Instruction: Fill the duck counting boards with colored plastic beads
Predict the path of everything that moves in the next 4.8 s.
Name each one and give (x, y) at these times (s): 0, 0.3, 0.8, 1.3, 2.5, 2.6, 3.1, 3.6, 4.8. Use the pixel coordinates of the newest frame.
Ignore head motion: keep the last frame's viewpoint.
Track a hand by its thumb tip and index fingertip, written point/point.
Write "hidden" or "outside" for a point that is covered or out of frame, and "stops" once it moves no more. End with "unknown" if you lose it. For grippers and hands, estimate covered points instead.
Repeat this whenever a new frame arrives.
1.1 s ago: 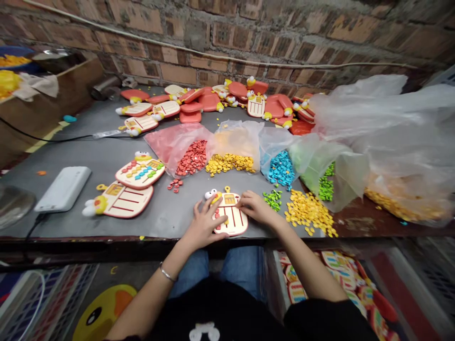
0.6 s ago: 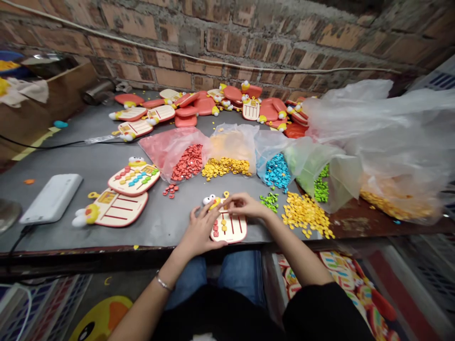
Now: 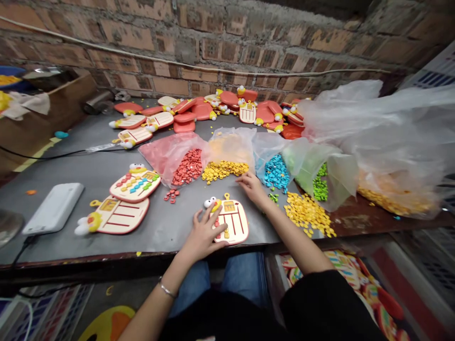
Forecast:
left hand: (227, 241)/(226, 229) (226, 241)/(226, 228) (226, 242)/(225, 214) (228, 244)/(226, 222) stops
right hand: (240, 182)/(235, 182) (239, 203)/(237, 204) (232, 214)/(228, 213) (213, 188)/(211, 187) (238, 214)/(236, 217) (234, 215)/(232, 219) (218, 195)/(215, 193) (225, 190)/(222, 190) (238, 205)/(234, 206)

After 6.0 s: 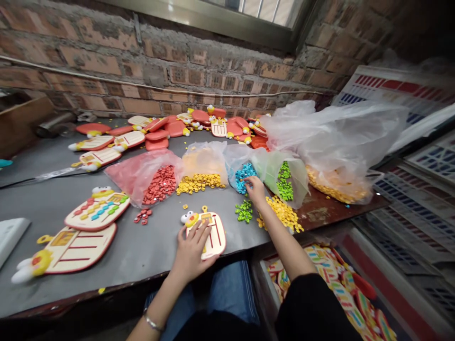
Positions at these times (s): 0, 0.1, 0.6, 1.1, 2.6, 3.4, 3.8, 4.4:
blue plastic bead: hidden hidden hidden (209, 230) (212, 246) stops
left hand: (214, 252)/(214, 228) (214, 253)/(214, 228) (215, 253)/(212, 226) (214, 252)/(209, 223) (216, 253)/(210, 234) (215, 252)/(213, 225) (215, 253)/(216, 236) (215, 254)/(212, 237)
right hand: (245, 184)/(241, 183) (238, 190)/(235, 188) (215, 218)/(215, 223) (209, 234)/(205, 227) (213, 216)/(211, 220) (233, 198)/(231, 199) (242, 193)/(240, 191) (219, 213)/(217, 212)

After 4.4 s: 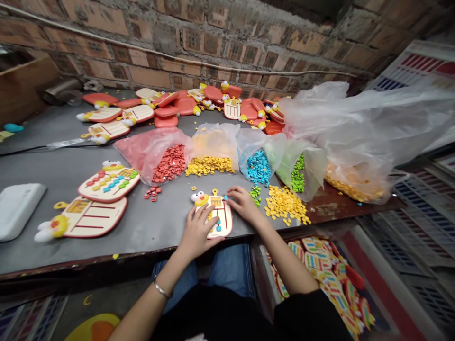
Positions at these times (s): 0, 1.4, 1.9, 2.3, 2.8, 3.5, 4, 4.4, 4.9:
left hand: (222, 236)/(219, 220) (221, 234)/(218, 215) (222, 234)/(219, 215) (222, 234)/(219, 214) stops
right hand: (228, 198)/(226, 197) (255, 179)/(254, 180) (222, 198)/(218, 198) (225, 204)/(221, 206) (235, 205)/(229, 204) (224, 199)/(221, 202) (225, 206)/(219, 201) (243, 196)/(240, 194) (225, 198)/(222, 199)

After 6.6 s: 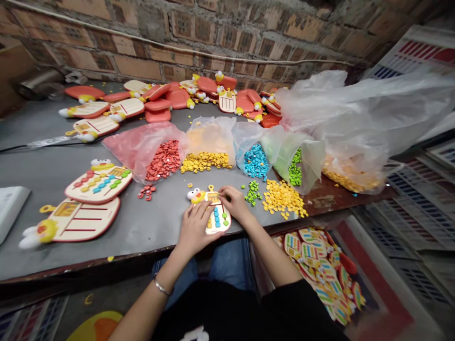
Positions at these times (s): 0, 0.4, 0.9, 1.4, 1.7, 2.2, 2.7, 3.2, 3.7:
right hand: (220, 195)/(220, 199) (227, 198)/(223, 197) (229, 192)/(224, 191) (221, 197)/(217, 199) (233, 211)/(229, 212) (267, 193)/(265, 193) (244, 215)/(241, 216) (242, 211)/(239, 213) (220, 195)/(220, 197)

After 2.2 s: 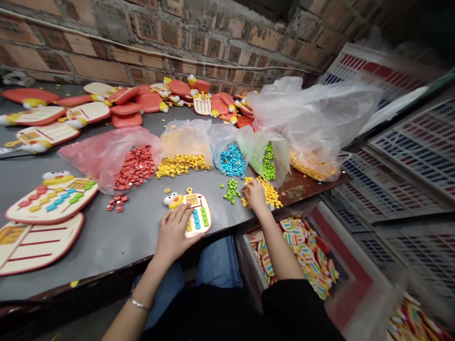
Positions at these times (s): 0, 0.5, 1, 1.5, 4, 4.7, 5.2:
cream duck counting board with red rim: (89, 113) (89, 113) (89, 113) (89, 113) (89, 113) (122, 141) (153, 167)
left hand: (199, 230)/(195, 210) (200, 231)/(195, 210) (201, 231)/(195, 210) (202, 232)/(195, 210) (70, 111)/(72, 113) unknown
right hand: (245, 189)/(243, 190) (224, 213)/(220, 215) (221, 210)/(218, 212) (199, 197)/(199, 199) unknown

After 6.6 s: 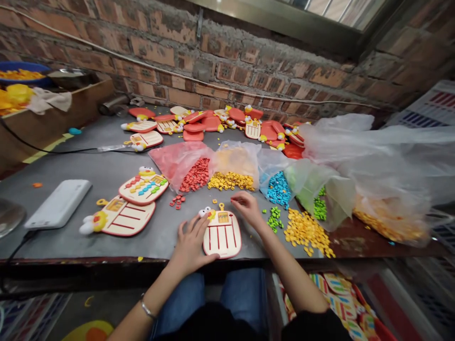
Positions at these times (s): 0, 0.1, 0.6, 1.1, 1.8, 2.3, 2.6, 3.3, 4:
red plastic bead: (232, 199) (231, 213) (231, 219) (211, 247) stops
right hand: (230, 200)/(229, 199) (232, 209)/(230, 211) (231, 223)/(230, 227) (208, 242)/(206, 226) (209, 191)/(206, 191) (229, 213)/(231, 220) (219, 223)/(217, 222) (170, 204)/(172, 207) (230, 213)/(227, 216)

